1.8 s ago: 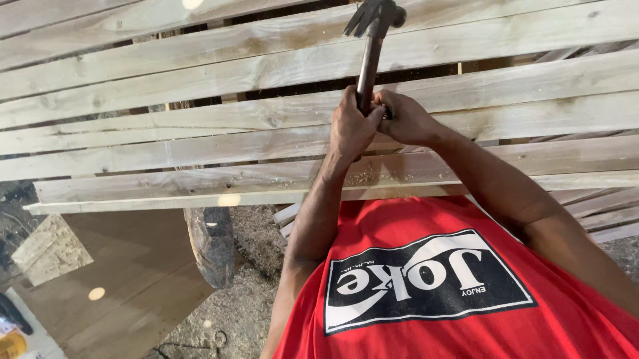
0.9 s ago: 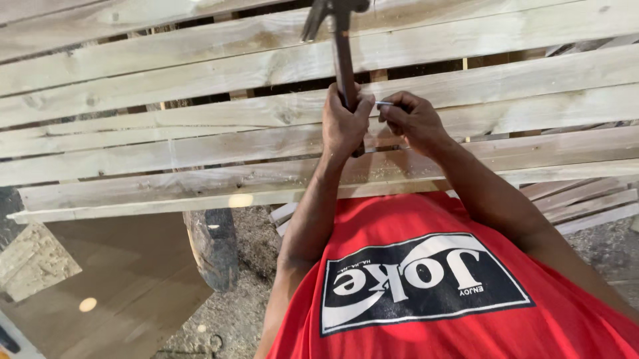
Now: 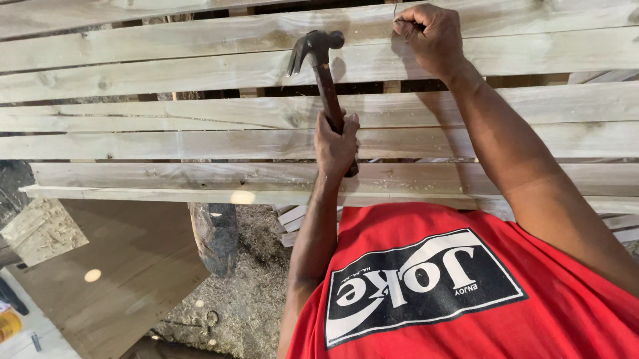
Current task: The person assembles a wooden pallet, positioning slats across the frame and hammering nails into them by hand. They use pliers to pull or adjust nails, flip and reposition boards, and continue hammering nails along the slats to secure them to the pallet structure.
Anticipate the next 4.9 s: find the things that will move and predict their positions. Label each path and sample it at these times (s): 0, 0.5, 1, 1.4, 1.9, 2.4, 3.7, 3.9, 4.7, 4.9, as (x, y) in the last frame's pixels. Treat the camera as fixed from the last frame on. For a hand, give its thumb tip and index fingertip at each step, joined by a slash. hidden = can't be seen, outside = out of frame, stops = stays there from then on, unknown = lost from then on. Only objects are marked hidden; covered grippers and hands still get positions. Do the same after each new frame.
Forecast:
claw hammer with brown handle: (326, 88) (334, 87) (381, 55) (364, 62) (371, 75) (357, 88) (378, 70) (378, 77) (377, 79) (375, 84)
bunch of dark nails: (417, 27) (417, 35) (416, 36) (416, 36) (399, 127) (411, 113) hidden hidden (403, 131) (408, 127)
steel nail: (395, 11) (394, 14) (394, 20) stops
steel nail: hidden hidden hidden hidden hidden (392, 113) hidden hidden (394, 49) (394, 49)
left hand: (355, 116)/(342, 114) (358, 118)/(344, 115) (383, 99)/(364, 98) (372, 103)/(355, 105) (391, 120)/(375, 109) (374, 124)/(359, 121) (380, 114)/(362, 114) (377, 114)/(361, 114) (393, 122)/(377, 111) (391, 124)/(374, 114)
right hand: (397, 24)/(400, 23) (395, 27)/(397, 23) (401, 27)/(403, 32) (401, 29)/(402, 27) (399, 122)/(387, 109) (393, 114)/(394, 108) (394, 49)/(398, 44) (392, 49)/(396, 45) (404, 114)/(395, 100) (411, 115)/(404, 102)

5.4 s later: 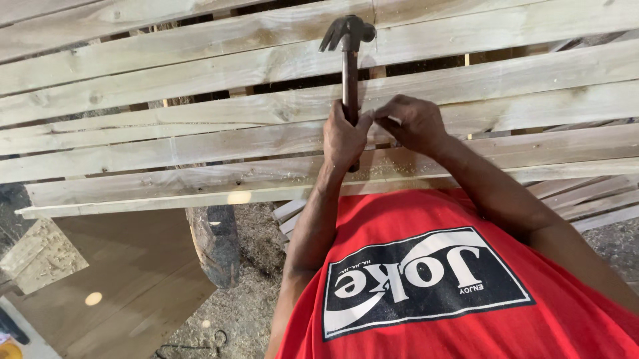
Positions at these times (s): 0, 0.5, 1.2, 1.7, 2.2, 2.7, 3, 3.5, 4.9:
claw hammer with brown handle: (350, 78) (326, 89) (364, 85) (350, 89) (369, 95) (365, 96) (364, 95) (353, 103) (377, 112)
bunch of dark nails: (393, 121) (400, 57) (400, 59) (400, 60) (400, 135) (400, 138) (397, 141) (397, 143) hidden
steel nail: (372, 116) (376, 49) (378, 52) stops
steel nail: hidden hidden hidden hidden hidden (390, 132) (387, 140) (376, 145) hidden
left hand: (371, 113)/(352, 114) (352, 116)/(336, 113) (368, 123)/(352, 124) (363, 126)/(348, 128) (388, 135)/(373, 123) (381, 138)/(367, 129) (378, 131)/(366, 126) (373, 139)/(358, 133) (373, 146)/(357, 145)
right hand: (378, 115)/(380, 110) (377, 53)/(380, 48) (378, 55)/(383, 55) (387, 53)/(387, 47) (400, 121)/(394, 109) (400, 123)/(394, 114) (398, 129)/(390, 121) (382, 148)/(382, 140) (383, 79)/(385, 77)

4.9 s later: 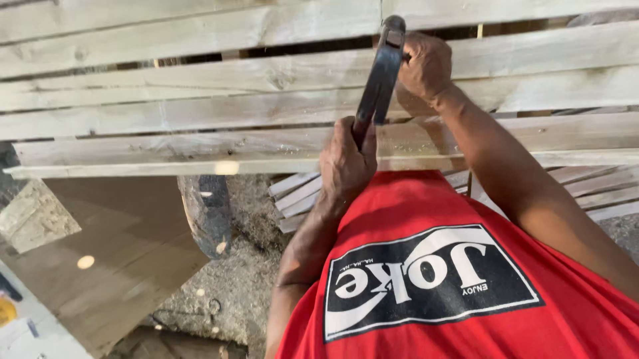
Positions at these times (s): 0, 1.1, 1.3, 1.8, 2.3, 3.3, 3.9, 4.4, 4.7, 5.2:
claw hammer with brown handle: (377, 85) (364, 86) (358, 91) (354, 90) (343, 98) (372, 105) (358, 107) (370, 98) (361, 109) (325, 127)
bunch of dark nails: hidden (402, 128) (400, 131) (400, 129) (421, 77) hidden (411, 92) (411, 139) (409, 152) (407, 80)
steel nail: hidden hidden hidden (388, 123) (396, 78) hidden (384, 83) stops
steel nail: hidden hidden hidden hidden hidden hidden hidden (405, 143) (394, 163) (384, 89)
left hand: (371, 122)/(354, 120) (389, 130)/(374, 119) (389, 131)/(373, 117) (384, 129)/(368, 119) (373, 131)/(355, 126) (373, 141)/(358, 140) (375, 145)/(360, 139) (393, 137)/(376, 128) (383, 150)/(368, 140) (357, 155)/(344, 153)
right hand: (388, 51)/(390, 48) (400, 115)/(389, 102) (398, 118)/(388, 105) (401, 119)/(390, 105) (395, 79)/(397, 75) (387, 72)/(393, 72) (405, 76)/(399, 65) (410, 125)/(402, 116) (398, 153)/(398, 142) (387, 80)/(389, 75)

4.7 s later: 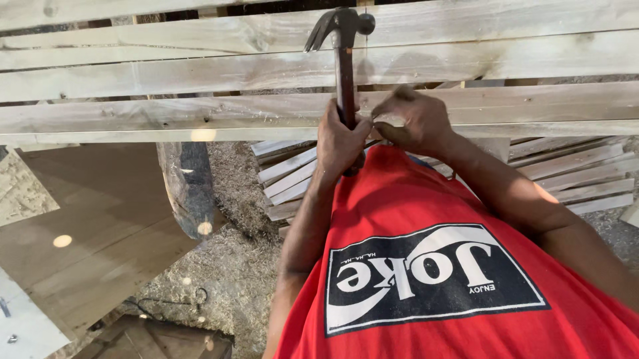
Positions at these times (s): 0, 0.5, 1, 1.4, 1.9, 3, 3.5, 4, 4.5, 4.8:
claw hammer with brown handle: (344, 75) (306, 93) (322, 78) (359, 87) (343, 85) (336, 82) (335, 98) (312, 125) (328, 114) (354, 106)
bunch of dark nails: (393, 122) (394, 48) (388, 57) (391, 64) (394, 72) (404, 103) (390, 99) (390, 67) (388, 73) (384, 74)
steel nail: (372, 122) (369, 44) (366, 50) stops
steel nail: hidden hidden hidden hidden hidden (383, 91) (373, 102) (366, 67) (368, 73) (364, 76)
left hand: (366, 119)/(351, 109) (340, 123)/(326, 123) (335, 121)/(323, 122) (355, 130)/(341, 123) (361, 128)/(343, 123) (363, 125)/(348, 117) (356, 134)/(344, 132) (341, 154)/(326, 152) (349, 152)/(334, 150) (359, 142)/(345, 140)
right hand: (382, 122)/(382, 111) (373, 47)/(375, 42) (369, 53)/(375, 48) (376, 56)/(386, 60) (391, 62)/(385, 50) (397, 97)/(386, 92) (373, 102)/(374, 95) (370, 71)/(371, 65) (369, 73)/(372, 69) (368, 69)/(382, 67)

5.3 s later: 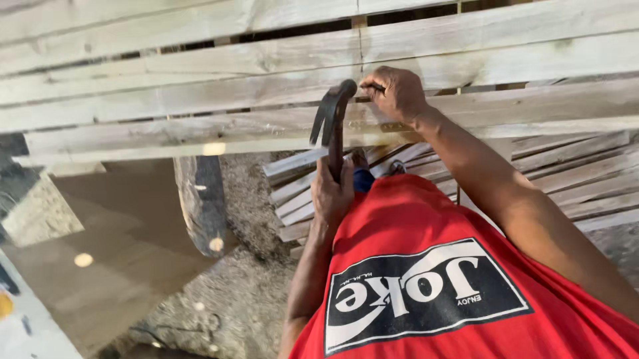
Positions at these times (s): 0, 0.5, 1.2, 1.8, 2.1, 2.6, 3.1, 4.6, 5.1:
claw hammer with brown handle: (335, 135) (385, 161) (536, 258) outside outside outside hidden outside outside
bunch of dark nails: (377, 88) (565, 293) (537, 339) outside outside outside outside outside outside
left hand: (348, 163)/(335, 164) (371, 191)/(365, 185) (526, 274)/(515, 260) outside outside outside outside outside outside
right hand: (361, 87)/(362, 81) (585, 297)/(591, 293) (553, 333)/(558, 327) outside outside outside outside outside outside

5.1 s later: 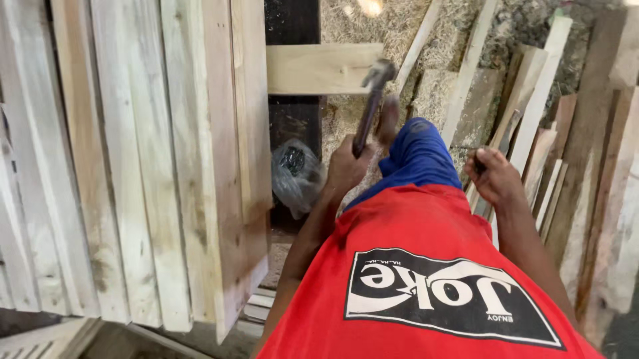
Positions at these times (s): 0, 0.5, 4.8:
claw hammer with brown handle: (370, 108) (315, 26) outside
bunch of dark nails: (479, 165) outside outside
left hand: (370, 146)/(363, 145) (343, 42)/(336, 54) outside
right hand: (481, 151)/(482, 149) outside outside

